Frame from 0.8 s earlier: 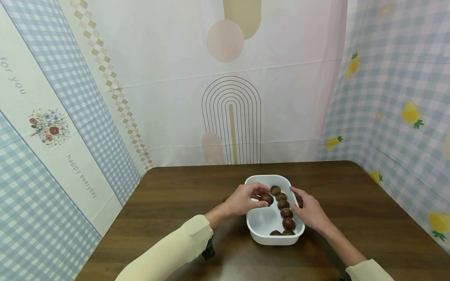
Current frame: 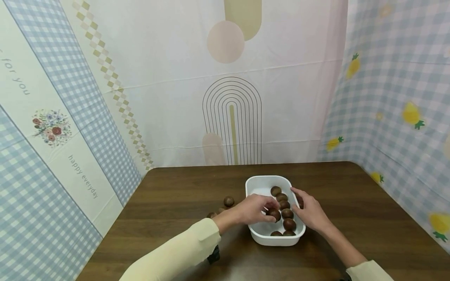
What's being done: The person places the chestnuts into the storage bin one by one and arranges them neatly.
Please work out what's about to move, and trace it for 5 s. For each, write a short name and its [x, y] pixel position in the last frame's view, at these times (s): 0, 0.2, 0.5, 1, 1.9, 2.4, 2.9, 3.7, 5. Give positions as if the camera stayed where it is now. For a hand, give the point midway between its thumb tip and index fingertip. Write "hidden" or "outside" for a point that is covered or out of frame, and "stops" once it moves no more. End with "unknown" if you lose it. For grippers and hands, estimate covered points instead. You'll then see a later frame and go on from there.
brown chestnut: [274, 215] [276, 218] [276, 222] [277, 226] stops
brown chestnut: [229, 201] [229, 201] [229, 201] [229, 201] [229, 201] [229, 201] [229, 201] [229, 201] [232, 184]
left hand: [278, 213] [280, 217] [281, 220] [282, 221] [263, 198] [243, 188] [235, 193] [233, 197] [237, 183]

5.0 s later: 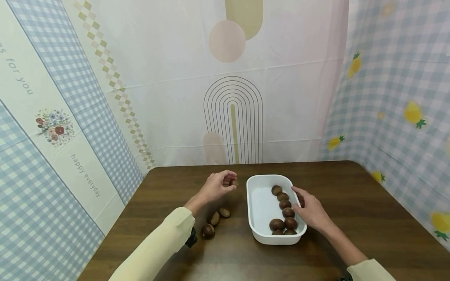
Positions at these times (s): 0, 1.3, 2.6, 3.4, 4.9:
brown chestnut: [233, 183] [273, 205] [278, 215] stops
left hand: [238, 182] [277, 203] [281, 209] [278, 203] [232, 200]

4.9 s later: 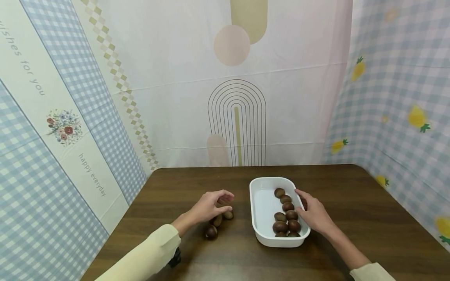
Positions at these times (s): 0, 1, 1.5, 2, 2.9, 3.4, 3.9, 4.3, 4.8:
brown chestnut: [228, 215] [228, 213] [228, 214] [227, 205] [240, 191] [253, 190] [265, 194] [271, 200] [275, 203]
left hand: [234, 202] [233, 211] [234, 211] [233, 202] [247, 190] [258, 189] [270, 193] [276, 198] [280, 202]

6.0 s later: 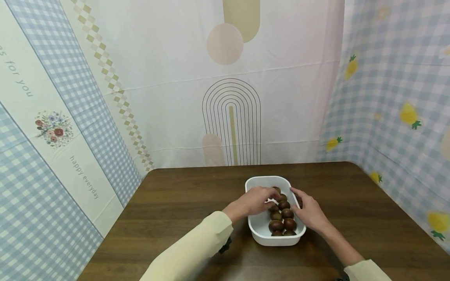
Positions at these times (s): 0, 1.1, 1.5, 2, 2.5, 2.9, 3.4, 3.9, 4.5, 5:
brown chestnut: [213, 220] [213, 220] [213, 220] [213, 220] [213, 220] [213, 219] [214, 218] [213, 217] [216, 203] [228, 191]
left hand: [278, 201] [244, 186] [229, 192] [219, 204] [217, 212] [217, 214] [218, 215] [218, 214] [221, 202] [233, 190]

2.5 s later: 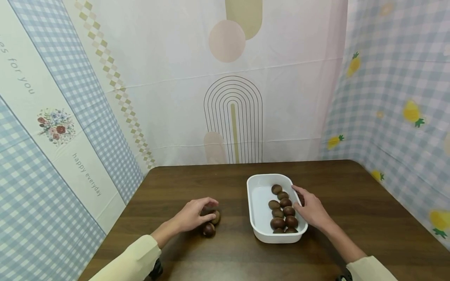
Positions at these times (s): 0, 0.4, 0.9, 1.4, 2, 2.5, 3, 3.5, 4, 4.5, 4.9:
brown chestnut: [215, 217] [215, 217] [215, 216] [215, 215] [217, 201] [230, 189] [242, 183] [254, 184] [263, 188] [268, 190] [271, 193]
left hand: [218, 210] [219, 212] [220, 213] [219, 212] [222, 200] [235, 188] [247, 181] [259, 182] [268, 186] [274, 188] [276, 190]

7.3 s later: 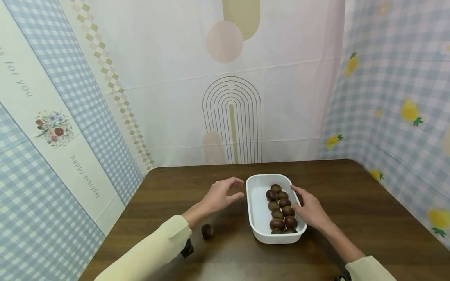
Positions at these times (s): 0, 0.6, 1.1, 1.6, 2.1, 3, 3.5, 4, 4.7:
brown chestnut: [207, 231] [207, 231] [208, 230] [207, 230] [208, 221] [229, 196] [249, 200] [259, 213] [266, 225]
left hand: [245, 189] [220, 210] [214, 226] [212, 229] [214, 220] [234, 196] [253, 200] [264, 213] [271, 225]

